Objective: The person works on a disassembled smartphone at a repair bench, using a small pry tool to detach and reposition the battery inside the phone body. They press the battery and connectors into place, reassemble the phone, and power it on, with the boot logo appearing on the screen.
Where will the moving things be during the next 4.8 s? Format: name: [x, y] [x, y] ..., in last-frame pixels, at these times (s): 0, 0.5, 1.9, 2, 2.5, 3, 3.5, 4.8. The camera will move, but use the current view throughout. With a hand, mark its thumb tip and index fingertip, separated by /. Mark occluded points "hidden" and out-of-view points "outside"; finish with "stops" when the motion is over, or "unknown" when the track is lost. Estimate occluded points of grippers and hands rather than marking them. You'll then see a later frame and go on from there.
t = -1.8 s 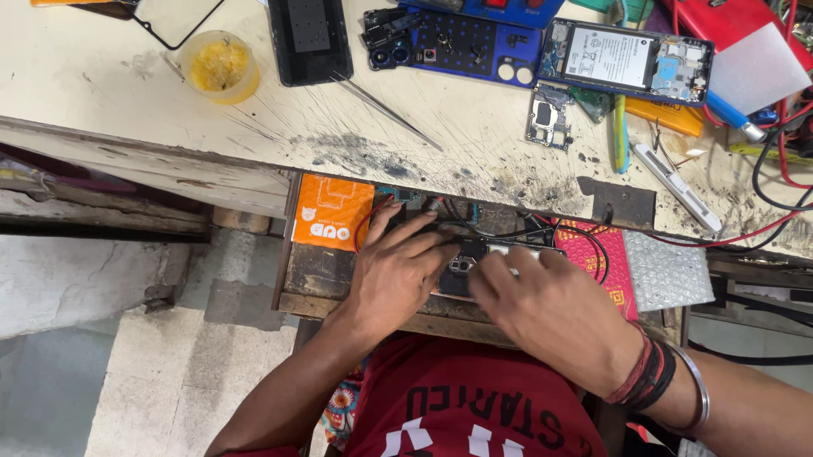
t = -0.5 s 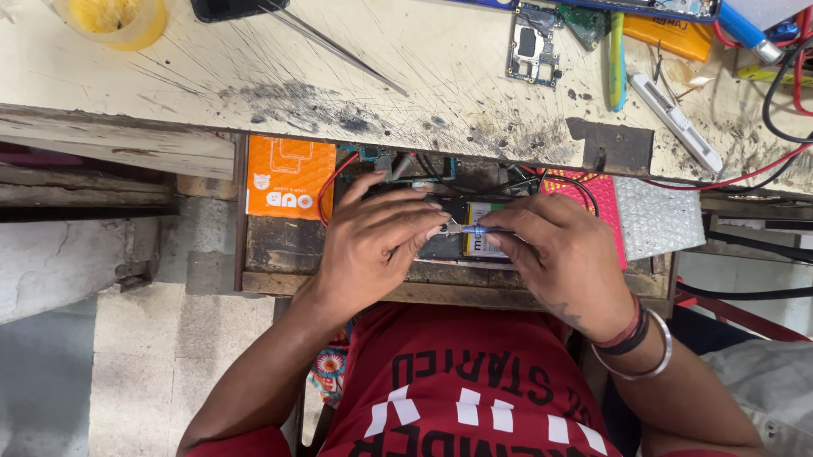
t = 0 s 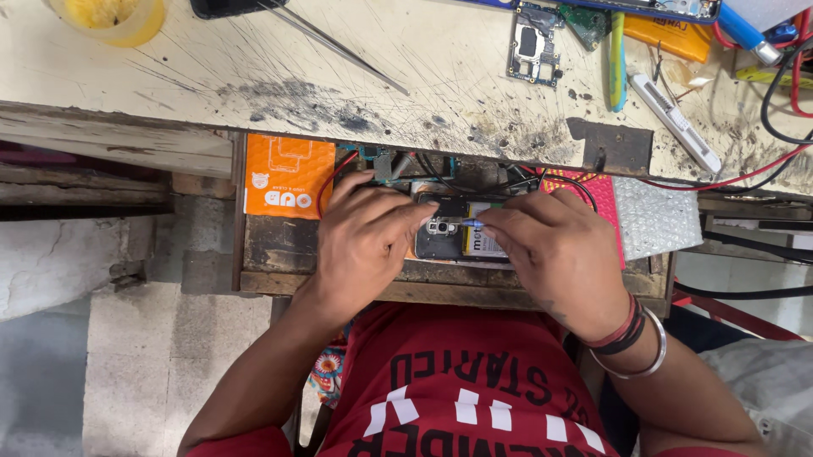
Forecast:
open black smartphone with yellow-edged battery: [476, 231] [472, 232] [440, 205] [443, 203] [444, 202] [447, 204] stops
left hand: [417, 218]/[429, 206] [415, 217]/[429, 207] [358, 197]/[353, 180] [357, 198]/[354, 180] [359, 199]/[360, 180] [361, 204]/[364, 185] [367, 205]/[368, 186] [355, 209]/[359, 196]
right hand: [488, 231]/[486, 218] [493, 244]/[466, 216] [364, 253]/[376, 227] [367, 242]/[375, 213] [364, 230]/[363, 201] [376, 251]/[380, 226] [372, 245]/[385, 225] [388, 240]/[406, 230]

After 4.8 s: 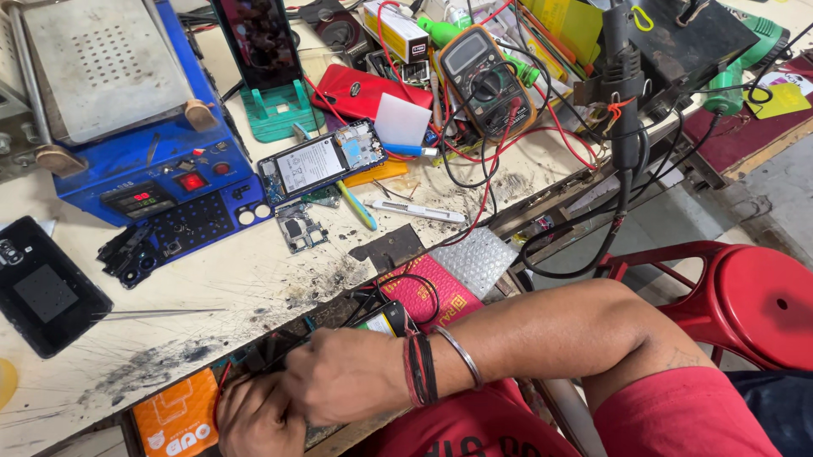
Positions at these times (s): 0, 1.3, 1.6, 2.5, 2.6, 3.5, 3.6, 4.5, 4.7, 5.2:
open black smartphone with yellow-edged battery: [372, 328] [336, 368] [377, 352] [382, 346] [381, 348] [389, 321] [388, 319] [383, 322] [392, 314] [393, 313]
left hand: [294, 392]/[290, 378] [308, 382]/[314, 366] [321, 376]/[326, 359] [322, 377]/[327, 354] [324, 374]/[328, 352] [322, 381]/[319, 378] [322, 379]/[320, 375] [316, 381]/[315, 377] stops
right hand: [320, 403]/[330, 384] [359, 380]/[338, 375] [389, 333]/[368, 323] [382, 342]/[372, 331] [384, 346]/[367, 338] [348, 388]/[350, 369] [353, 383]/[356, 365] [350, 389]/[350, 374] [351, 385]/[354, 369] [353, 386]/[356, 370]

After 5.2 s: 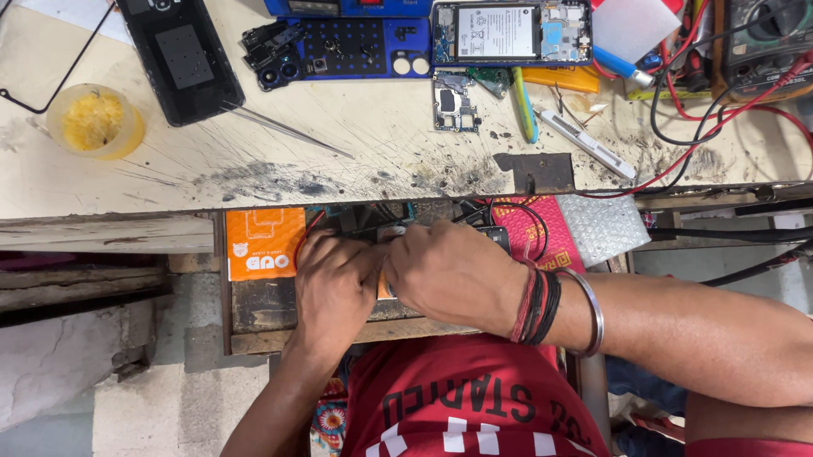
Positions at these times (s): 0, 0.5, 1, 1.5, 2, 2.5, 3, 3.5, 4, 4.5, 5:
small blue-handled pry tool: hidden hidden [430, 249] [418, 253] [442, 288] hidden hidden hidden hidden hidden hidden
open black smartphone with yellow-edged battery: [473, 237] [403, 265] [446, 267] [444, 269] [456, 262] [459, 263] [459, 261] [450, 260] stops
left hand: [370, 262]/[377, 257] [374, 265]/[386, 250] [388, 252]/[389, 242] [387, 249]/[383, 243] [395, 257]/[397, 252] [396, 269]/[407, 249] [396, 268]/[406, 249] [230, 133]/[223, 150] unknown
right hand: [410, 285]/[417, 272] [422, 276]/[426, 265] [444, 255]/[432, 239] [434, 260]/[432, 244] [479, 298]/[457, 282] [450, 338]/[443, 314] [446, 319]/[456, 306] [435, 329]/[444, 311] [436, 328]/[448, 313] [433, 327]/[443, 309] [445, 320]/[447, 304]

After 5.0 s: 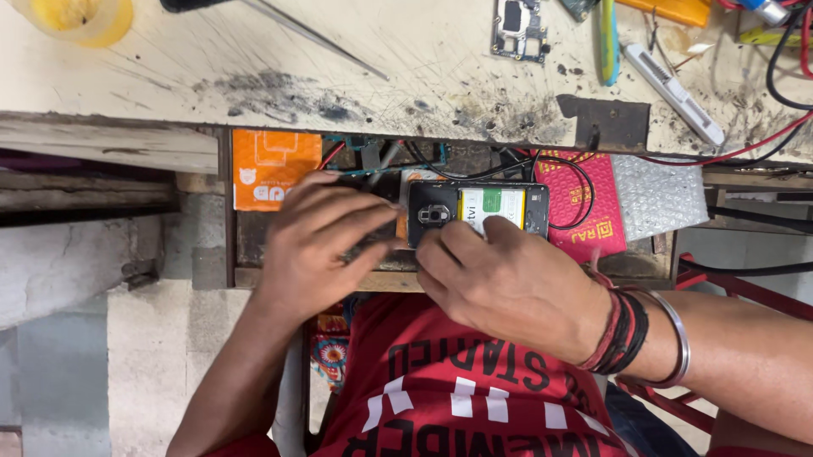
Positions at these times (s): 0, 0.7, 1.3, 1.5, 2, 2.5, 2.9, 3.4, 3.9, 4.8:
open black smartphone with yellow-edged battery: [478, 213] [478, 214] [483, 214] [479, 216] [433, 211] [423, 209] [423, 207] [432, 208] [437, 209] [446, 206]
left hand: [397, 241]/[390, 213] [416, 239]/[422, 231] [408, 233]/[423, 215] [401, 235]/[412, 216] [349, 239]/[365, 207] [336, 236]/[360, 201] [337, 233]/[361, 200] [351, 242]/[359, 200] [357, 230]/[369, 211] [358, 226]/[372, 209]
right hand: [461, 277]/[466, 261] [491, 254]/[469, 230] [467, 289]/[452, 257] [443, 288]/[448, 266] [351, 279]/[370, 259] [337, 252]/[353, 235] [346, 258]/[366, 234] [358, 259]/[382, 239] [360, 271]/[375, 251] [389, 277]/[398, 255]

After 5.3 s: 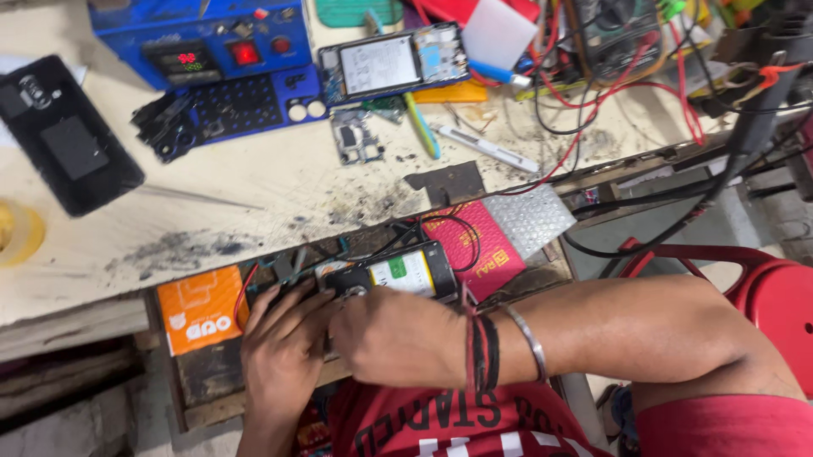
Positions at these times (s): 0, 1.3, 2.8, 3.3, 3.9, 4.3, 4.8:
small blue-handled pry tool: hidden [390, 296] [415, 275] stops
left hand: [317, 328]/[330, 301] [337, 313]/[355, 294] [70, 151]/[85, 127] [122, 217]/[113, 188] [129, 190]/[129, 196] [107, 208]/[113, 208] [64, 191]/[85, 185]
right hand: [364, 356]/[367, 334] [414, 298]/[396, 285] [436, 280]/[427, 268] stops

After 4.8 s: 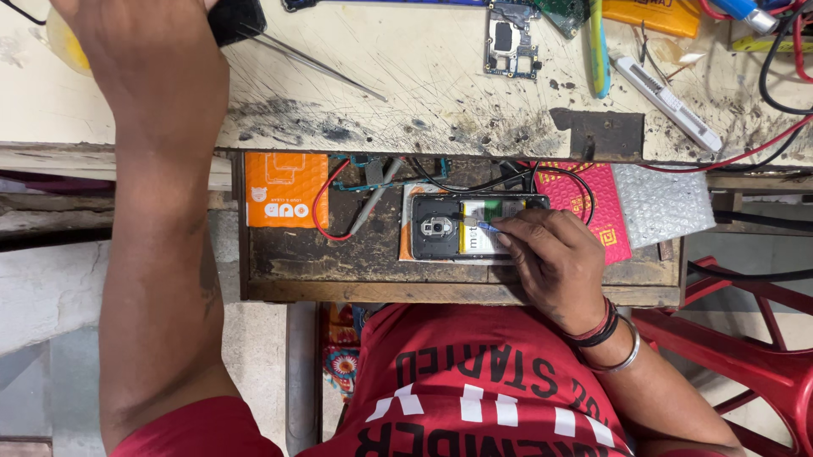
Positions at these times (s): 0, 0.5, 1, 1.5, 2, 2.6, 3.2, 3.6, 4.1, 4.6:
small blue-handled pry tool: [488, 227] [492, 229] [546, 238] [509, 255] [498, 282] [513, 260] [510, 259] [506, 258] [506, 281] [507, 276]
right hand: [508, 239]/[502, 220] [510, 239]/[507, 223] [552, 246]/[542, 230] [506, 272]/[475, 240] [496, 296]/[466, 254] [516, 275]/[473, 248] [510, 272]/[469, 246] [507, 273]/[467, 247] [509, 294]/[469, 263] [508, 289]/[467, 266]

